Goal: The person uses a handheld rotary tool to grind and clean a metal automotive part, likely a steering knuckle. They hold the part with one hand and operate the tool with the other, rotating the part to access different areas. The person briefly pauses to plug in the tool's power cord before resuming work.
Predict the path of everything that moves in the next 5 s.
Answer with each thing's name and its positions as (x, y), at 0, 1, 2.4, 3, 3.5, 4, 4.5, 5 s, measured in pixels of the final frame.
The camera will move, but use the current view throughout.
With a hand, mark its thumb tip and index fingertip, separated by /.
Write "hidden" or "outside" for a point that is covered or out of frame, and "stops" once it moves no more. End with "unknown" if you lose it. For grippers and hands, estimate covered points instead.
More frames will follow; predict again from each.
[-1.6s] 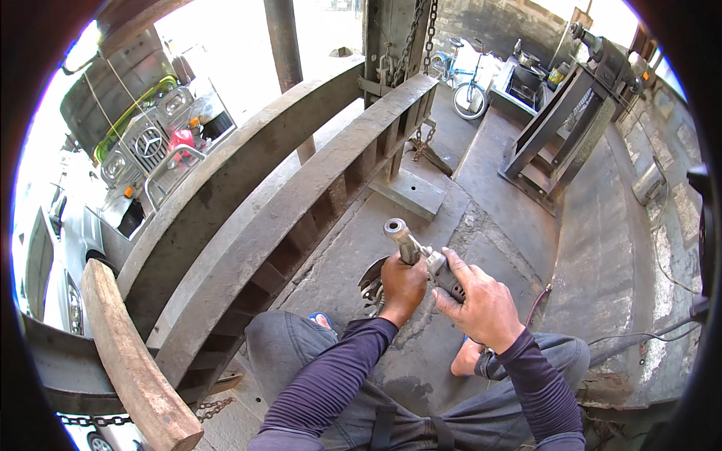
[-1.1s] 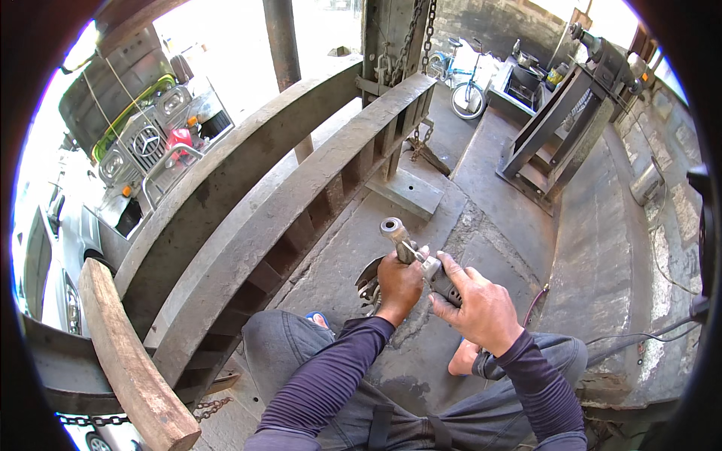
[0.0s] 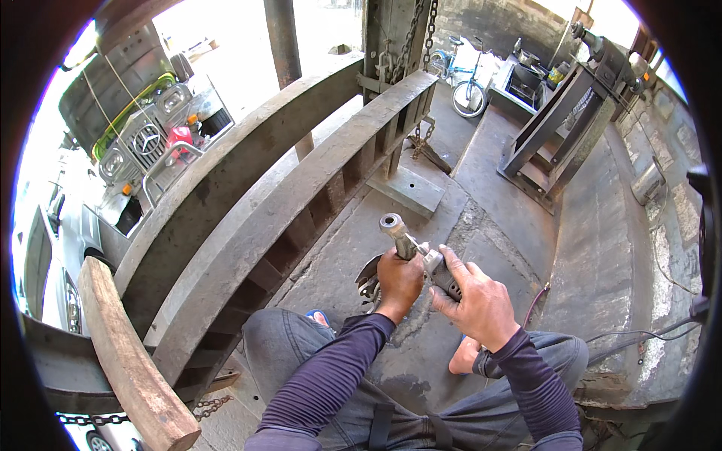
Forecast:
metal steering knuckle: (404, 246) (404, 246) (403, 247) (389, 255) (389, 256) (391, 255) (391, 256) (414, 240)
corded rotary grinder: (446, 277) (445, 275) (456, 267) (449, 272) (448, 273) (449, 273) (451, 275) (468, 281)
left hand: (424, 248)/(423, 257) (421, 251)/(422, 258) (422, 249)/(421, 257) (406, 257)/(408, 262) (405, 261)/(408, 264) (408, 260)/(410, 264) (409, 259)/(412, 261) (437, 243)/(430, 254)
right hand: (433, 297)/(444, 247) (433, 295)/(444, 245) (443, 285)/(455, 238) (445, 293)/(451, 248) (450, 297)/(454, 251) (451, 295)/(458, 253) (450, 298)/(456, 249) (465, 301)/(471, 253)

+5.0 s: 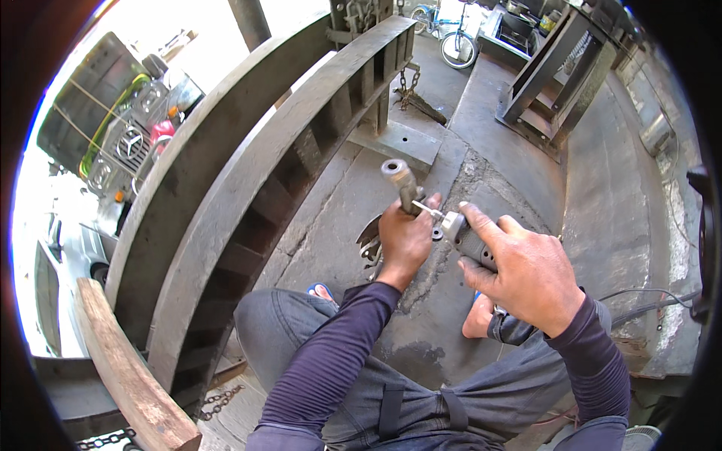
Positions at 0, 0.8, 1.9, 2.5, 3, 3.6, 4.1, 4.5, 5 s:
metal steering knuckle: (408, 197) (386, 247) stops
corded rotary grinder: (474, 242) (483, 211) (476, 218) (478, 208) (475, 206) (468, 177) (464, 178) (466, 172) (469, 172)
left hand: (435, 199)/(428, 212) (448, 193)/(434, 187) stops
right hand: (471, 267)/(474, 208) (481, 232)/(474, 173) (482, 239)/(473, 180) (483, 236)/(473, 176) (480, 232)/(470, 172) (481, 206)/(453, 143) (483, 205)/(451, 146) (489, 199)/(452, 142) (493, 200)/(452, 139)

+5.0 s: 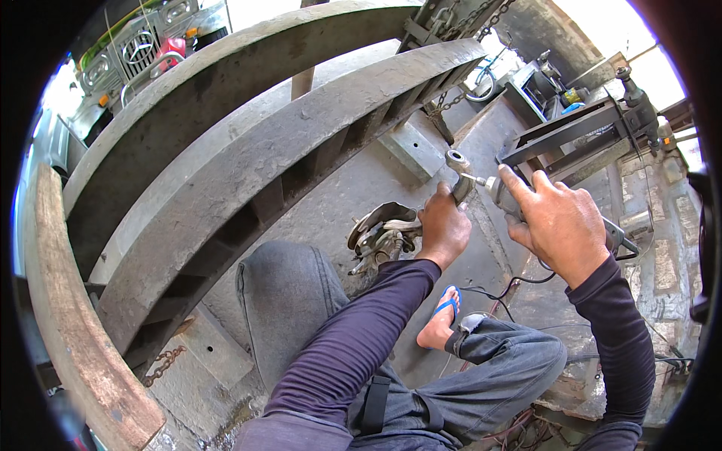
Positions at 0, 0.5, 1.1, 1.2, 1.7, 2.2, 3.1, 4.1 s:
metal steering knuckle: (390, 236) (389, 235) (390, 238) (390, 238) (388, 237) (392, 236) (395, 185) (391, 226)
corded rotary grinder: (510, 200) (508, 203) (500, 199) (499, 196) (502, 199) (522, 238) (502, 259) (491, 256)
left hand: (459, 208)/(452, 196) (459, 208)/(447, 190) (454, 207)/(448, 198) (455, 207)/(449, 198) (456, 205)/(445, 194) (454, 206)/(443, 188) (418, 192)/(406, 191) (380, 173)/(378, 187)
right hand: (520, 229)/(508, 168) (518, 233)/(508, 169) (505, 232)/(503, 172) (505, 229)/(502, 173) (501, 228)/(510, 184) (510, 236)/(525, 240) (499, 243)/(493, 242) (485, 237)/(478, 239)

